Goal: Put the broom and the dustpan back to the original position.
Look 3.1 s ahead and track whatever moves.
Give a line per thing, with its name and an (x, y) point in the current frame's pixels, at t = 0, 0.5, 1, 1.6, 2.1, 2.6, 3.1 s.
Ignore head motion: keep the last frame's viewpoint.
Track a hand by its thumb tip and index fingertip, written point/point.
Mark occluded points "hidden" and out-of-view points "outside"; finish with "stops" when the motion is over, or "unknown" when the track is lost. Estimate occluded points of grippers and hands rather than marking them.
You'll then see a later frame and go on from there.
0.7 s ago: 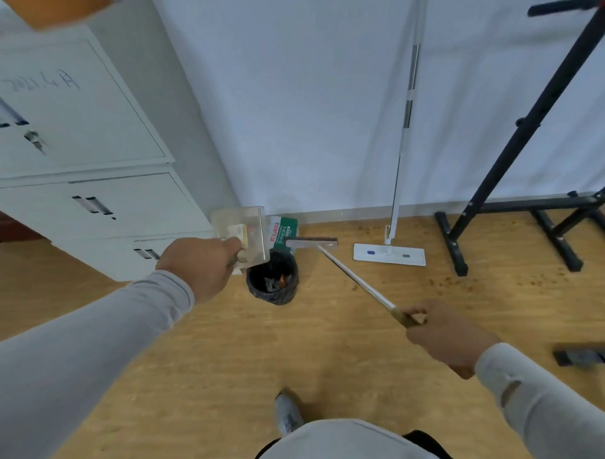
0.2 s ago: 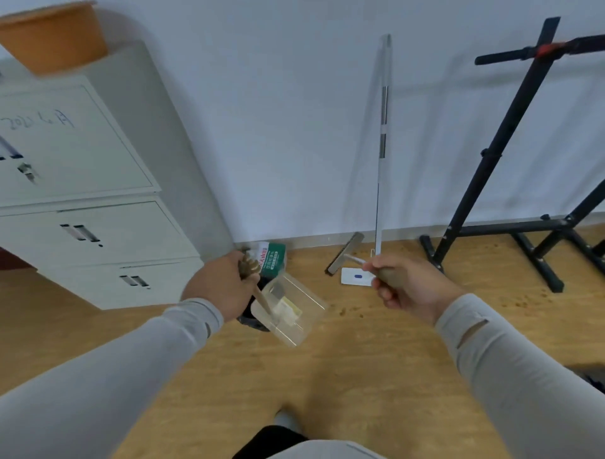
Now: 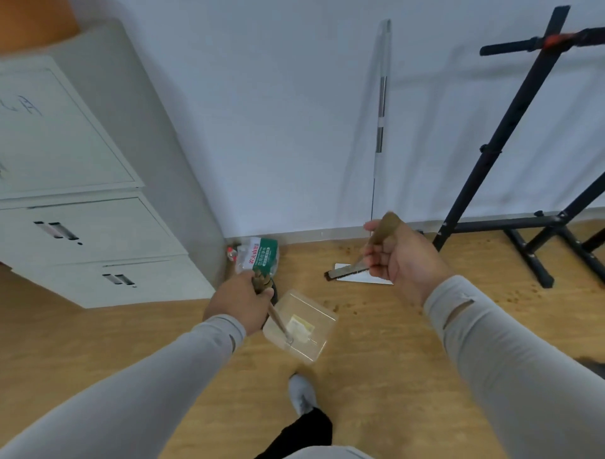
small broom with metal shaft and tan grip: (360, 263) (322, 228) (312, 212) (304, 197) (311, 190) (310, 193) (310, 195)
clear long-handled dustpan: (294, 327) (297, 277) (283, 258) (297, 251) (299, 247) stops
left hand: (269, 285)/(260, 281) (287, 266)/(283, 271) (302, 253)/(300, 258) (319, 242)/(313, 247) (324, 239)/(310, 231) (322, 247)/(315, 230) (323, 245)/(315, 233)
right hand: (382, 220)/(362, 232) (330, 191)/(332, 193) (319, 195)/(323, 201) (305, 187)/(311, 193) (304, 188)/(314, 196) (303, 192)/(310, 198) (304, 193)/(311, 200)

